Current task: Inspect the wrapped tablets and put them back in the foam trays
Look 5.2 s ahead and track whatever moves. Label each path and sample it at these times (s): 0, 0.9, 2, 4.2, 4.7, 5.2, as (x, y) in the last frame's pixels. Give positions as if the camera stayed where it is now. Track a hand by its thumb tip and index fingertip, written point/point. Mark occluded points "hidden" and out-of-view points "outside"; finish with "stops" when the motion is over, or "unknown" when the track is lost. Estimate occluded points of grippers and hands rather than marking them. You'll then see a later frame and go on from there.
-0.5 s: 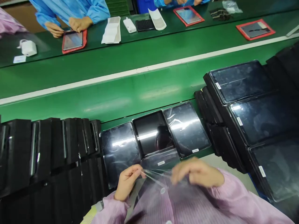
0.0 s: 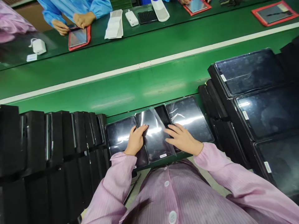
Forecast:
grey tablet in clear film: (189, 121) (189, 121) (189, 121) hidden (152, 123) (156, 135)
clear plastic film: (189, 121) (189, 121) (184, 125) hidden hidden hidden
left hand: (139, 135)/(148, 126) (166, 113)/(172, 111) unknown
right hand: (170, 138)/(166, 142) (194, 146)/(189, 144) (207, 138)/(202, 135) unknown

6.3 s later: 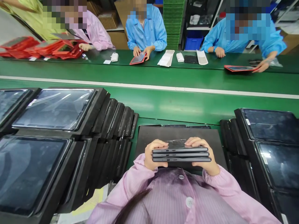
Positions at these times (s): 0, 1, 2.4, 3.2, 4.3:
grey tablet in clear film: (181, 160) (187, 154) (179, 155) stops
grey tablet in clear film: (180, 150) (181, 154) (173, 155) stops
left hand: (167, 168)/(163, 147) (178, 132)/(174, 124) (174, 130)/(174, 120) (175, 135)/(174, 118) (173, 138)/(170, 123)
right hand: (193, 165)/(193, 148) (182, 154)/(185, 147) (177, 130)/(174, 120) (174, 126)/(175, 121) (175, 135)/(182, 118)

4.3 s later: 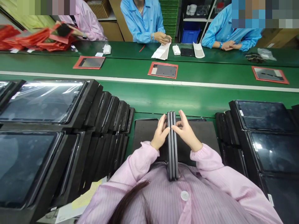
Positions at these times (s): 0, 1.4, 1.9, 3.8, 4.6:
grey tablet in clear film: (176, 146) (179, 131) (187, 145) (215, 131) (177, 143)
grey tablet in clear film: (173, 146) (176, 129) (185, 150) (212, 135) hidden
grey tablet in clear film: (170, 146) (172, 129) (179, 149) (200, 136) hidden
right hand: (171, 127)/(178, 111) (181, 122)/(182, 105) (189, 109)/(185, 92) (224, 104)/(204, 114) outside

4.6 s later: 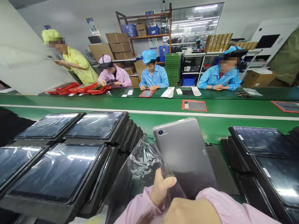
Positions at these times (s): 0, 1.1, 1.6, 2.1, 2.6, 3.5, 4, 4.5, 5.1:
grey tablet in clear film: (186, 159) (220, 154) (218, 169) stops
grey tablet in clear film: hidden hidden hidden (197, 172) (172, 175) (182, 161) (180, 175) stops
grey tablet in clear film: hidden hidden hidden hidden hidden (145, 169) (158, 167) (169, 162) (164, 161)
right hand: outside (218, 169)/(214, 155) unknown

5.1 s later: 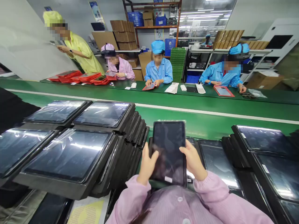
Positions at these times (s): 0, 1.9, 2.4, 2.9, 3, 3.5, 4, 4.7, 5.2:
grey tablet in clear film: (218, 163) (237, 178) (263, 194) outside hidden hidden hidden hidden hidden
grey tablet in clear film: (191, 159) (192, 150) (288, 174) (295, 173) stops
grey tablet in clear film: (169, 152) (167, 132) (265, 130) (270, 135) stops
black foam tray: hidden (187, 151) (283, 176) (294, 178) stops
clear plastic film: hidden hidden hidden (160, 150) (160, 150) (160, 150) (160, 150) (146, 145) (149, 172)
right hand: (176, 149)/(172, 141) (258, 172)/(251, 164) unknown

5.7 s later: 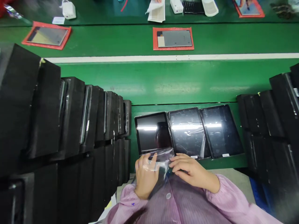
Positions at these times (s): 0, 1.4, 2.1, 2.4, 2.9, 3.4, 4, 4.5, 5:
clear plastic film: (158, 163) (159, 137) stops
clear plastic film: (189, 133) (167, 119) (195, 160) (195, 132) (205, 127) stops
clear plastic film: (221, 131) (221, 131) (221, 131) (221, 131) (221, 131) (221, 131) (232, 159) (218, 127) (212, 121)
left hand: (155, 162)/(156, 154) (143, 130)/(140, 137) (180, 161)/(182, 160) (191, 135)/(190, 129) (211, 159)/(214, 149) (208, 158)/(218, 146) (209, 148)/(207, 151) (196, 133)/(205, 124) (199, 135)/(203, 124)
right hand: (175, 171)/(173, 176) (220, 141)/(216, 133) (203, 173)/(204, 181) (229, 138)/(223, 134) (236, 124)/(232, 118) (221, 107)/(217, 108) (256, 155)/(244, 149) (237, 151)/(237, 136) (238, 117)/(233, 110)

